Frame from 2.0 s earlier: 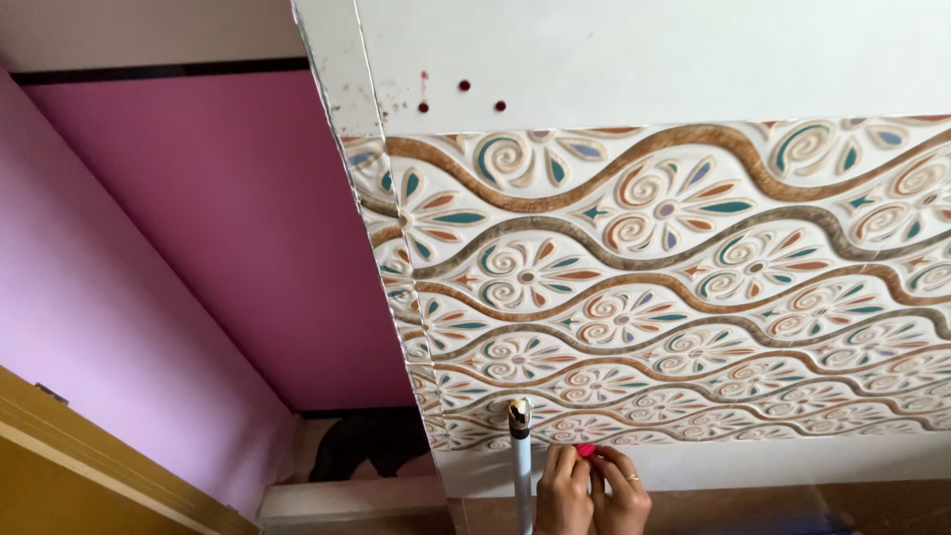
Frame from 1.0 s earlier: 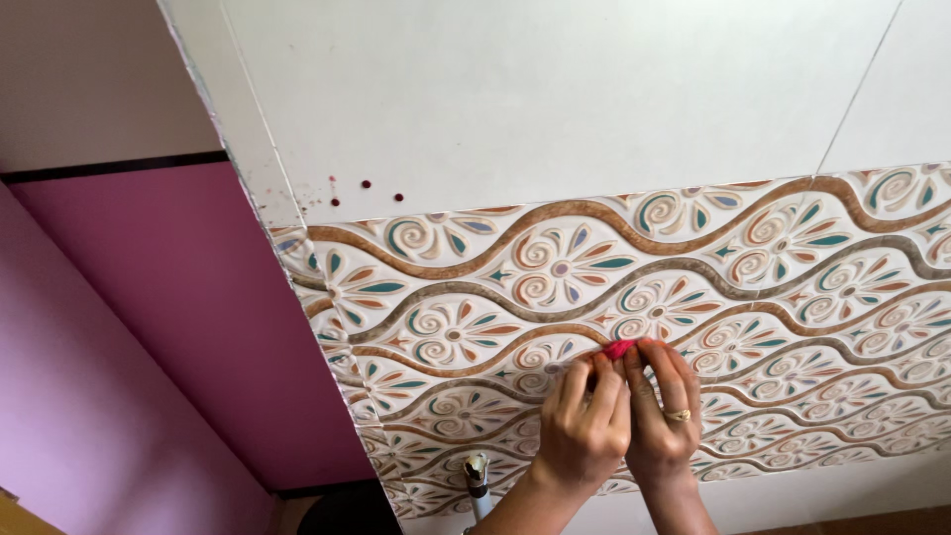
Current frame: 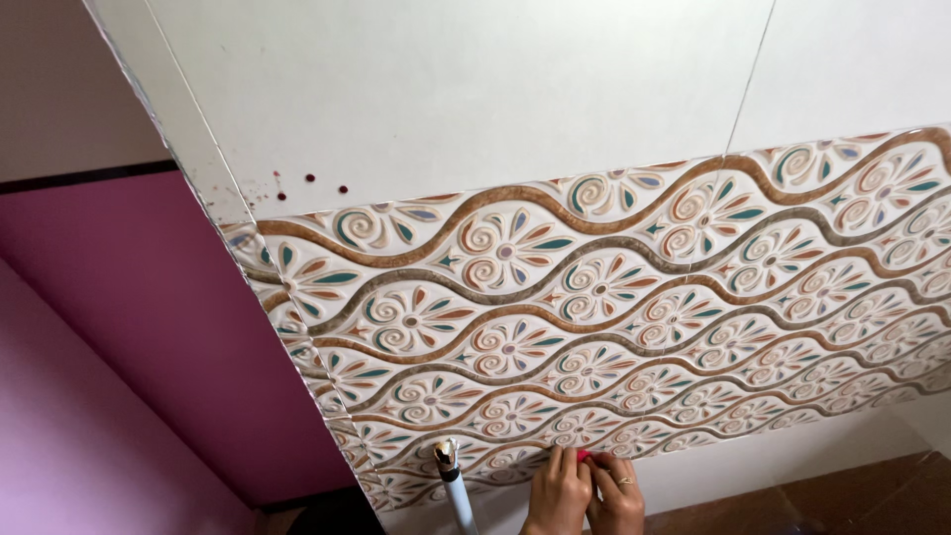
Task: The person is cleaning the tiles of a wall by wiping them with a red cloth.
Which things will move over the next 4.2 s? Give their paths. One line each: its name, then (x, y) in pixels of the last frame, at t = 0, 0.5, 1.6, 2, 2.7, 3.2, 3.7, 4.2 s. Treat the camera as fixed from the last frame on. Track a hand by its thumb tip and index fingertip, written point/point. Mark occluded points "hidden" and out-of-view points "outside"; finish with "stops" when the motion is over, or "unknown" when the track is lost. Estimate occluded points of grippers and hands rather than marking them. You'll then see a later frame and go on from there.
red cloth: (582, 455) (643, 187) (626, 394) (584, 369) (477, 304) (396, 238) (382, 361) (392, 424)
left hand: (582, 468)/(580, 464) (635, 217)/(636, 200) (625, 424)/(623, 405) (604, 472)/(602, 462) (467, 324)/(464, 309) (379, 257)/(373, 243) (371, 372)/(365, 364) (382, 440)/(378, 425)
right hand: (587, 472)/(589, 453) (662, 211)/(664, 197) (630, 411)/(634, 394) (609, 466)/(613, 452) (501, 309)/(485, 305) (433, 246)/(411, 237) (418, 376)/(398, 360) (417, 444)/(401, 422)

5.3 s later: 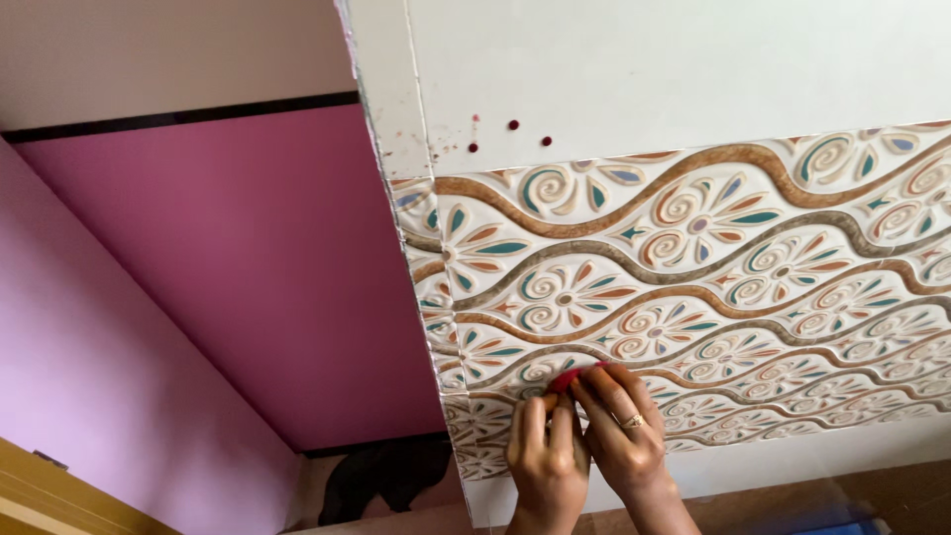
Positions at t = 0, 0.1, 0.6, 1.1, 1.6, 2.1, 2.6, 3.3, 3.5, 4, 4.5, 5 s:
red cloth: (566, 379) (586, 389) (622, 414) (621, 454) (508, 374) (498, 439) (503, 473) (495, 344) (492, 378) (486, 389) (494, 228) (618, 152)
left hand: (572, 416)/(567, 393) (594, 424)/(589, 399) (617, 438)/(617, 423) (618, 479)/(618, 459) (497, 399)/(498, 381) (491, 453)/(489, 440) (493, 487)/(496, 484) (488, 381)/(479, 349) (482, 406)/(477, 384) (475, 421)/(475, 396) (488, 266)/(482, 236) (612, 205)/(600, 190)
right hand: (590, 402)/(580, 374) (610, 406)/(601, 384) (640, 429)/(633, 413) (631, 465)/(632, 450) (526, 385)/(516, 372) (516, 452)/(506, 438) (517, 481)/(508, 471) (518, 361)/(506, 346) (518, 393)/(506, 380) (516, 418)/(499, 395) (541, 263)/(512, 230) (648, 168)/(644, 159)

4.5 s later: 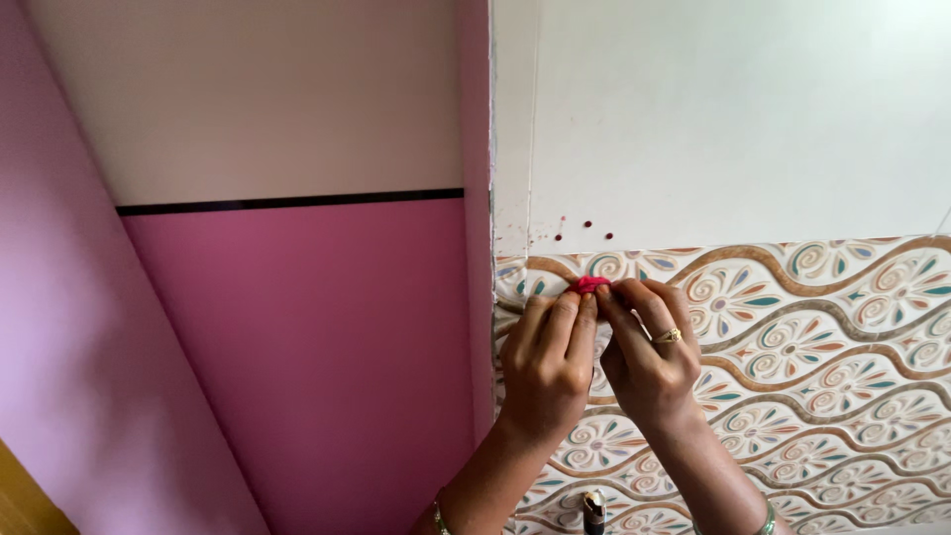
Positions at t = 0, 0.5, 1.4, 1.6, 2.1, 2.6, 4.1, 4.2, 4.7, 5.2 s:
red cloth: (590, 284) (685, 238) outside outside outside outside (893, 313) (860, 320) (688, 351) (752, 389)
left hand: (586, 310)/(586, 288) (683, 270)/(676, 260) outside outside outside (925, 103)/(920, 104) (874, 316)/(859, 318) (838, 311)/(816, 322) (664, 366)/(665, 368) (736, 414)/(731, 423)
right hand: (619, 311)/(605, 285) (701, 248)/(702, 243) outside outside outside (940, 155)/(949, 127) (885, 336)/(878, 316) (850, 346)/(845, 322) (722, 386)/(712, 356) (788, 409)/(772, 387)

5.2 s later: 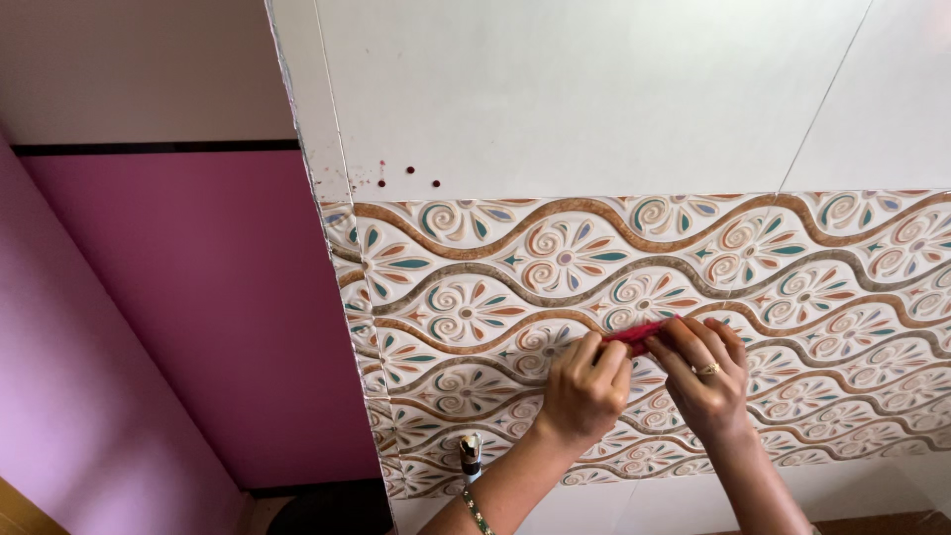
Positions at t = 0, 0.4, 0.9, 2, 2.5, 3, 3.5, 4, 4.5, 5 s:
red cloth: (636, 336) (616, 387) (516, 373) (435, 403) (435, 437) (443, 468) (420, 375) (429, 433) (434, 458) (444, 459)
left hand: (618, 359)/(611, 367) (604, 405)/(601, 404) (502, 387)/(502, 370) (422, 417)/(419, 407) (422, 445)/(424, 441) (431, 485)/(433, 473) (408, 396)/(409, 379) (419, 447)/(421, 441) (425, 471)/(427, 465) (437, 477)/(436, 466)
right hand: (669, 355)/(653, 334) (634, 410)/(626, 395) (533, 391)/(532, 378) (456, 418)/(441, 400) (455, 452)/(441, 434) (460, 477)/(448, 465) (439, 388)/(426, 371) (445, 449)/(432, 431) (450, 471)/(437, 455) (452, 468)/(445, 456)

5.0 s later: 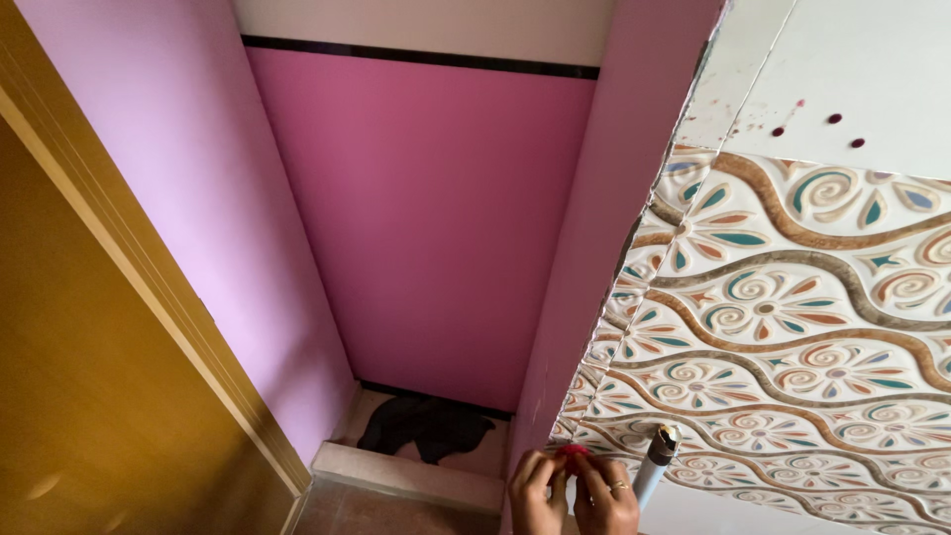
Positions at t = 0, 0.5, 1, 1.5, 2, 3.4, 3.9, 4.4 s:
red cloth: (572, 453) (588, 426) (579, 455) (593, 449) (685, 333) (911, 510) (798, 485) (789, 415)
left hand: (560, 470)/(561, 459) (579, 442)/(580, 432) (566, 469)/(569, 467) (579, 468)/(582, 465) (662, 378)/(665, 340) outside/(908, 518) (802, 508)/(813, 491) (775, 434)/(784, 412)
right hand: (581, 466)/(577, 452) (603, 445)/(600, 424) (593, 473)/(587, 456) (606, 470)/(604, 459) (692, 381)/(692, 338) (881, 520)/(912, 513) (774, 499)/(796, 491) (799, 440)/(804, 419)

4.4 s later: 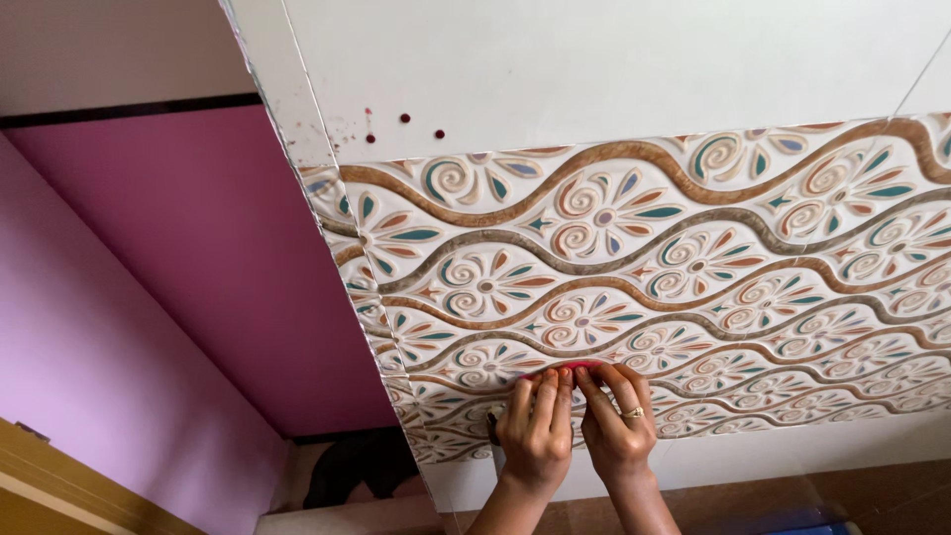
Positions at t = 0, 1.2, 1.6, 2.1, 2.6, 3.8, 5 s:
red cloth: (574, 366) (591, 445) (713, 339) (666, 415) (609, 454) (777, 374) (601, 262)
left hand: (564, 385)/(562, 365) (582, 454)/(582, 445) (707, 359)/(705, 347) (664, 432)/(663, 428) (596, 468)/(596, 464) (772, 404)/(768, 396) (586, 288)/(573, 276)
right hand: (594, 384)/(583, 366) (602, 466)/(597, 444) (715, 367)/(719, 346) (667, 435)/(675, 418) (604, 471)/(609, 455) (778, 387)/(790, 372) (649, 263)/(622, 249)

